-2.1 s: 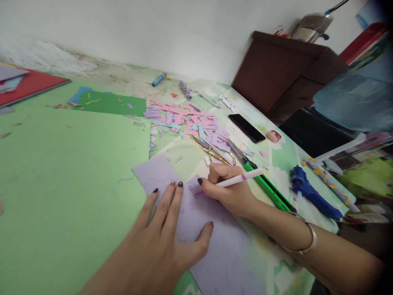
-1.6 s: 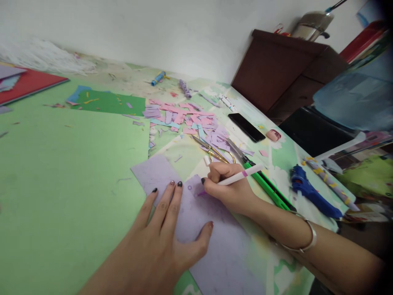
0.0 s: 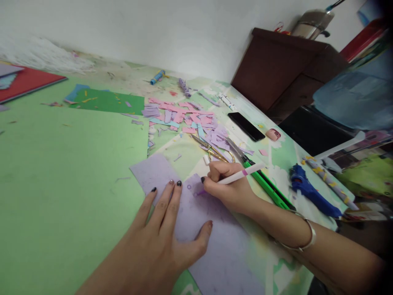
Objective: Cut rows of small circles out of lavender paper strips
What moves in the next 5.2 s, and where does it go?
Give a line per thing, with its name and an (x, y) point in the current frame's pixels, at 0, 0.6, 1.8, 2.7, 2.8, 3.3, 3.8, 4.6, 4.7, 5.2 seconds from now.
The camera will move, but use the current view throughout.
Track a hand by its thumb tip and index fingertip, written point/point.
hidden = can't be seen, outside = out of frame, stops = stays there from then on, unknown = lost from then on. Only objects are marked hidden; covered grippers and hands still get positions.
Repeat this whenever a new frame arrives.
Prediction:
white pen with purple tip: (230, 179) (230, 179) (219, 174) (220, 174) (220, 173) (222, 173) (234, 174) (239, 187) (239, 188) (236, 189)
left hand: (185, 283)/(206, 226) (183, 286)/(209, 228) (184, 287)/(209, 226) (185, 287)/(208, 227) (184, 288)/(208, 228) (186, 289)/(208, 228) (196, 294)/(210, 226) outside/(213, 227) (189, 293)/(211, 225) outside/(214, 227)
right hand: (206, 181)/(225, 185) (205, 181)/(224, 185) (194, 174)/(214, 180) (194, 174)/(214, 181) (194, 173)/(214, 180) (197, 176)/(215, 181) (201, 175)/(212, 173) (209, 188)/(224, 193) (208, 190)/(225, 194) (206, 189)/(228, 196)

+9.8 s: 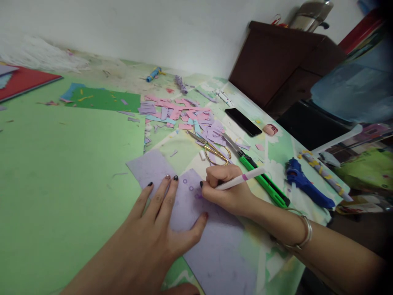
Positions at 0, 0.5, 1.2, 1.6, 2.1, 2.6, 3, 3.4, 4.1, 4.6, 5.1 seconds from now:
white pen with purple tip: (231, 183) (231, 182) (232, 182) (231, 182) (232, 180) (230, 182) (236, 173) (243, 181) (244, 184) (244, 189) (237, 186)
left hand: (187, 282)/(208, 218) (187, 282)/(208, 218) (187, 283)/(208, 218) (187, 283)/(208, 218) (187, 280)/(207, 218) (188, 280)/(207, 217) (190, 281)/(208, 219) (187, 286)/(208, 219) (202, 275)/(206, 212) (221, 263)/(200, 208) (224, 268)/(199, 209)
right hand: (205, 187)/(225, 191) (205, 185)/(224, 189) (205, 186)/(224, 190) (205, 185)/(224, 189) (205, 182)/(224, 187) (205, 187)/(225, 191) (205, 172)/(222, 180) (223, 176)/(218, 191) (222, 190)/(218, 190) (220, 198)/(231, 201) (216, 195)/(224, 198)

